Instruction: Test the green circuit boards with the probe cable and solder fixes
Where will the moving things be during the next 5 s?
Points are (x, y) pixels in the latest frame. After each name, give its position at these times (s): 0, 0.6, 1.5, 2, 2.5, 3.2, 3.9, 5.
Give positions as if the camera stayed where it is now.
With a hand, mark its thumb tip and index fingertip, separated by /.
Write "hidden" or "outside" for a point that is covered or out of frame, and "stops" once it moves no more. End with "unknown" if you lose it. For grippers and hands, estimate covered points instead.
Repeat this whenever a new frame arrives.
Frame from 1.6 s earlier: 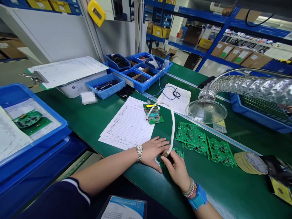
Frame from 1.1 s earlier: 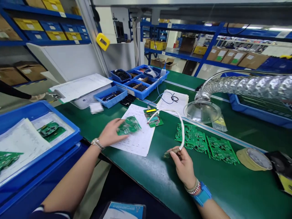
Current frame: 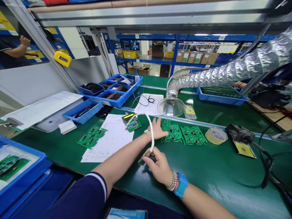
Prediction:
test probe with white cable: (151, 126) (158, 121) (157, 122) (155, 120) (155, 121) (155, 120) (155, 121) (161, 124)
green circuit board panel: (165, 127) (146, 161) (153, 161) stops
left hand: (166, 135)/(159, 118) (137, 174)/(147, 147) (146, 176)/(151, 148) (142, 175)/(147, 160) (141, 170)/(147, 166) (142, 172)/(147, 166) (144, 175)/(148, 158) (148, 177)/(153, 152)
right hand: (144, 157)/(144, 157) (160, 146)/(161, 146) (159, 149)/(160, 150) (157, 149)/(159, 151) (157, 149)/(159, 151) (157, 150)/(159, 151) (157, 150)/(159, 151) (165, 158)/(165, 157)

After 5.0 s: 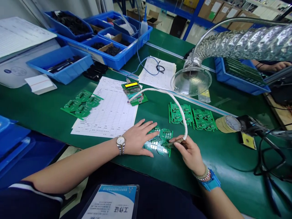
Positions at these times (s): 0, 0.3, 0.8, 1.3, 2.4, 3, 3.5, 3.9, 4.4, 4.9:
test probe with white cable: (177, 103) (175, 104) (173, 104) (170, 104) (167, 103) (168, 103) (167, 103) (167, 102) (165, 93) (165, 93)
right hand: (176, 143)/(174, 141) (172, 144)/(171, 142) (170, 146)/(169, 144) (166, 147)/(165, 146) (165, 146)/(165, 146) (165, 146)/(165, 146) (165, 146)/(165, 146) (165, 146)/(165, 146) (157, 129)/(157, 128) (157, 128)/(157, 127)

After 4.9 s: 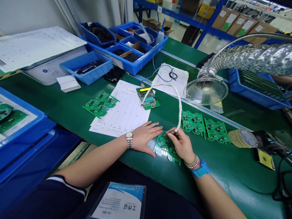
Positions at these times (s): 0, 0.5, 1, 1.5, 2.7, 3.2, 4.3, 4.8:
right hand: (169, 134)/(168, 133) (167, 134)/(167, 134) (166, 135)/(167, 134) (167, 134)/(167, 134) (166, 134)/(167, 134) (166, 147)/(165, 146) (164, 149)/(163, 149) (164, 149)/(163, 149)

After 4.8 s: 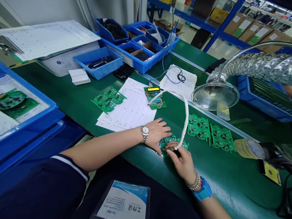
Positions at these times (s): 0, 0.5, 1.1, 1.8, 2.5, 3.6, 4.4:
test probe with white cable: (187, 106) (185, 106) (185, 107) (190, 112) (191, 119) (189, 120) (206, 116)
green circuit board panel: (172, 147) (173, 146) (173, 147) (115, 100) (109, 99) stops
green circuit board panel: (198, 127) (198, 127) (198, 127) (198, 127) (201, 127) (193, 128) (174, 148)
left hand: (162, 155)/(171, 135) (163, 161)/(176, 135) (164, 161)/(176, 136) (120, 113)/(108, 96) (196, 134)/(197, 116) (185, 133)/(192, 118) (160, 157)/(168, 132)
right hand: (168, 150)/(167, 150) (167, 150)/(167, 150) (167, 150)/(166, 150) (174, 151)/(172, 150) (176, 157)/(176, 158) (176, 156)/(176, 157) (199, 143)/(198, 143)

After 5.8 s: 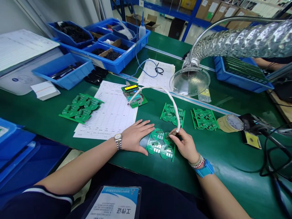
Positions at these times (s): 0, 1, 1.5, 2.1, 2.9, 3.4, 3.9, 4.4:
test probe with white cable: (172, 100) (172, 100) (172, 100) (172, 99) (166, 95) stops
right hand: (171, 135)/(172, 137) (170, 135)/(172, 136) (170, 135)/(171, 136) (170, 135)/(171, 136) (160, 130)/(160, 130) stops

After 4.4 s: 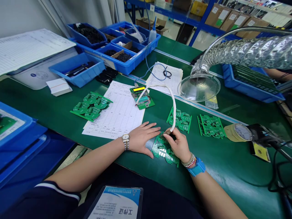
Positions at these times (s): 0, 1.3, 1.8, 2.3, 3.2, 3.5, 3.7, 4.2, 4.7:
test probe with white cable: (173, 100) (173, 100) (174, 100) (183, 110) (182, 112) (181, 112) stops
right hand: (165, 134)/(166, 134) (165, 134)/(166, 135) (165, 134)/(166, 134) (178, 153)/(177, 152) (177, 155)/(175, 154) (175, 155)/(175, 156) stops

